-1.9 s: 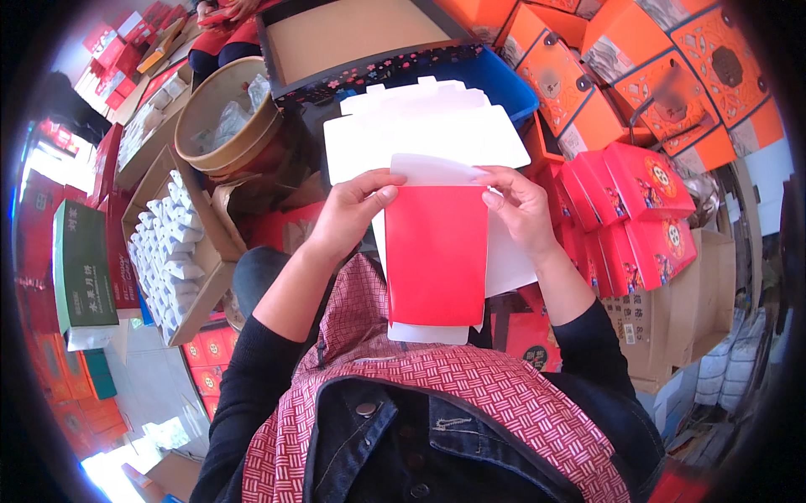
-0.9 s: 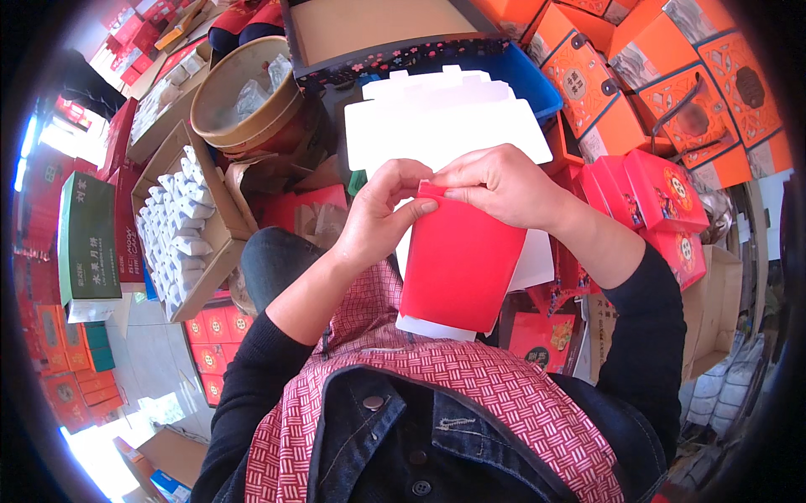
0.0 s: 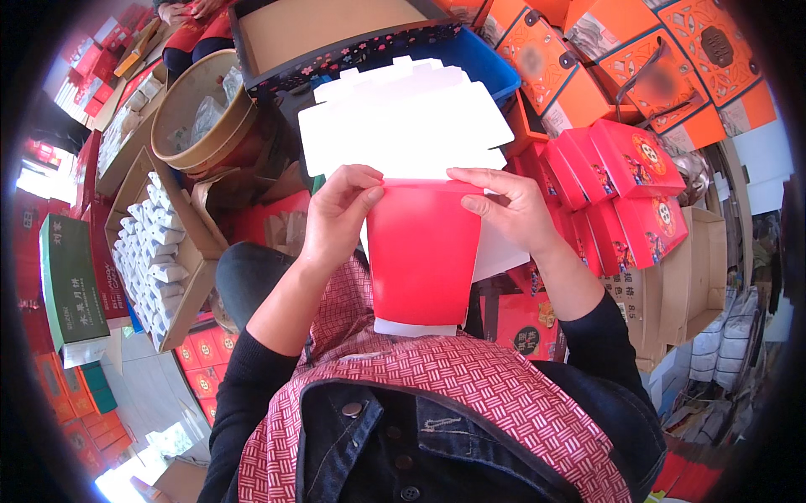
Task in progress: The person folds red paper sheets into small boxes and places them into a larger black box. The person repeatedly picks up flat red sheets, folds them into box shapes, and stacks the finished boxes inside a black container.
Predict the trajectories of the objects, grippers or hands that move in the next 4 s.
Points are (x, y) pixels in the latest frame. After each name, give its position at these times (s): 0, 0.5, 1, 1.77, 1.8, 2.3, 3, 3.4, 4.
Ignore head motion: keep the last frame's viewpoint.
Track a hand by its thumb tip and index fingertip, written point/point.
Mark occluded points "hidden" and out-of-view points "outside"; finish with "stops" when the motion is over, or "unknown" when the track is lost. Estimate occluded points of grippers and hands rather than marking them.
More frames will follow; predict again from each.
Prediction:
red paper box: (423, 254) (394, 274) (170, 354) (202, 335) (200, 334) (192, 295) (266, 306) (259, 301) (240, 313)
left hand: (377, 191)/(378, 188) (427, 235)/(392, 198) (179, 392)/(183, 364) (202, 388)/(205, 363) (200, 387)/(203, 361) (203, 373)/(203, 332) (205, 284)/(213, 269) (217, 282)/(218, 262) (218, 309)/(194, 281)
right hand: (464, 195)/(456, 177) (430, 206)/(421, 184) (196, 237)/(193, 222) (115, 260)/(120, 251) (113, 272)/(118, 260) (180, 272)/(175, 201) (263, 235)/(259, 227) (221, 179)/(223, 196) (214, 271)/(196, 266)

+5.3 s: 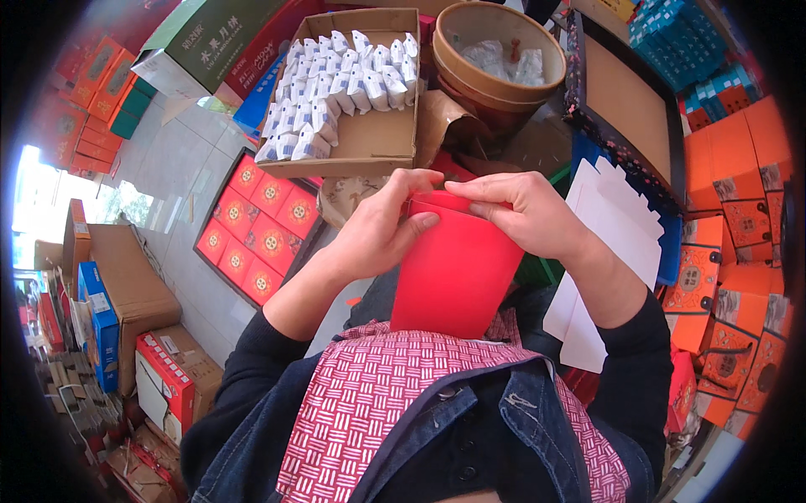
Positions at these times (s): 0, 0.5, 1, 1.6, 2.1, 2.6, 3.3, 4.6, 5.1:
red paper box: (456, 267) (447, 266) (446, 271) (449, 267) (444, 192) (674, 396) (682, 388) hidden hidden
stack of flat white box blanks: (607, 245) (607, 245) (607, 245) (607, 245) (607, 245) (607, 245) (607, 245) (569, 18) hidden
left hand: (427, 213)/(427, 193) (415, 210)/(417, 184) (421, 217)/(419, 196) (427, 199)/(435, 194) (445, 142)/(492, 143) (572, 303)/(582, 287) (502, 269)/(503, 266) (377, 232)/(380, 218) (276, 389)/(278, 384)
right hand: (475, 206)/(453, 187) (515, 198)/(508, 186) (513, 223)/(508, 214) (505, 211)/(487, 192) (514, 248)/(538, 216) (649, 434)/(655, 429) (597, 369)/(592, 364) (595, 56)/(602, 45) (441, 137)/(435, 141)

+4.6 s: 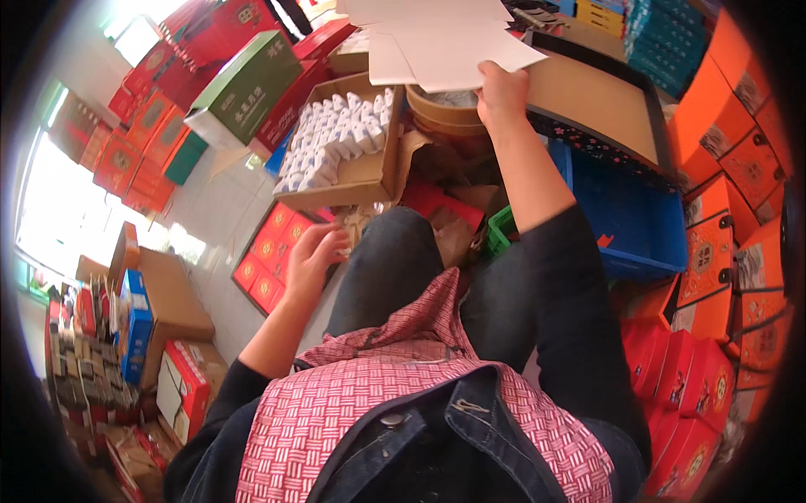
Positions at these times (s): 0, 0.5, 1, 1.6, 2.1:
left hand: (329, 233)/(338, 226) (268, 384)/(272, 383) (219, 326)/(216, 322) (282, 371)/(283, 357) (282, 405)/(286, 390)
right hand: (479, 54)/(489, 43) (412, 172)/(409, 176) (424, 248)/(426, 252) (401, 379)/(398, 366) (404, 350)/(414, 347)

